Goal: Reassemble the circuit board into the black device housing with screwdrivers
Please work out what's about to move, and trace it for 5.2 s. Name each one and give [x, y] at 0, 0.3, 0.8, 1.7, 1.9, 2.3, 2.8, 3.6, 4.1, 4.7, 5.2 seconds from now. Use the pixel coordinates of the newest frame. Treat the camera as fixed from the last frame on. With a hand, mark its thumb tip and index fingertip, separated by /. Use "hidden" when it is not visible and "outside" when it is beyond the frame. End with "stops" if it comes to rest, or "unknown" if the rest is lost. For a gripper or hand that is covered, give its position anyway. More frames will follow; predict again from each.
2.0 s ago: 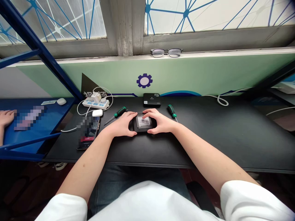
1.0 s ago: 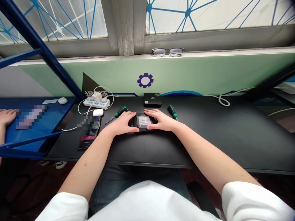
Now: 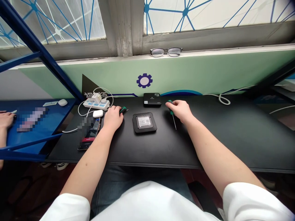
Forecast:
green and black screwdriver: [172, 115] [153, 105] [143, 109] [148, 108] [150, 109] [151, 109] [151, 110] [142, 110] [146, 107] [152, 113] [152, 114]
left hand: [121, 113]/[121, 110] [119, 111]/[120, 108] [124, 115]/[128, 108] [125, 114]/[129, 108] [127, 115]/[133, 112] [131, 117]/[136, 118] [131, 119]/[137, 119] [119, 111]/[124, 108] [123, 112]/[126, 110] [135, 122]/[136, 117] [135, 122]/[136, 117]
right hand: [164, 104]/[170, 107] [161, 100]/[162, 102] [149, 111]/[149, 107] [156, 107]/[155, 103] [158, 107]/[157, 104] [159, 107]/[157, 104] [158, 107]/[157, 105] [149, 111]/[149, 108] [154, 107]/[154, 104] [158, 108]/[155, 106] [157, 108]/[155, 107]

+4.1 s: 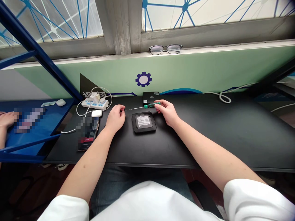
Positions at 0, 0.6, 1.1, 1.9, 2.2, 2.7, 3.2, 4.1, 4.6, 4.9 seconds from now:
green and black screwdriver: [146, 106] [152, 113] [152, 114] [151, 113] [146, 108] [140, 110] [154, 107] [157, 108] stops
left hand: [122, 111]/[125, 109] [135, 121]/[135, 116] [135, 122]/[136, 117] [137, 126]/[138, 117] [120, 115]/[125, 111] [120, 112]/[125, 110] [137, 124]/[136, 112] [140, 136]/[142, 115] stops
right hand: [154, 106]/[153, 103] [158, 107]/[155, 105] [157, 107]/[154, 106] [156, 106]/[155, 106] [153, 106]/[154, 104] [147, 111]/[148, 108] [162, 102]/[161, 100] stops

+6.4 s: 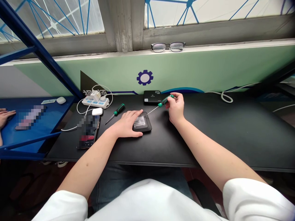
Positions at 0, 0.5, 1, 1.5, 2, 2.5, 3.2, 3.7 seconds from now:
black device housing with labeled board: [140, 122] [145, 124] [145, 124] [147, 124] stops
green and black screwdriver: [160, 104] [158, 106] [156, 108] stops
left hand: [142, 134]/[144, 111] [141, 142]/[143, 113] [139, 141]/[141, 114] [140, 141]/[141, 112] stops
right hand: [168, 97]/[171, 95] [162, 100]/[161, 91] [155, 105]/[157, 99] [155, 105]/[154, 97] [153, 105]/[162, 100] [158, 102]/[158, 98] stops

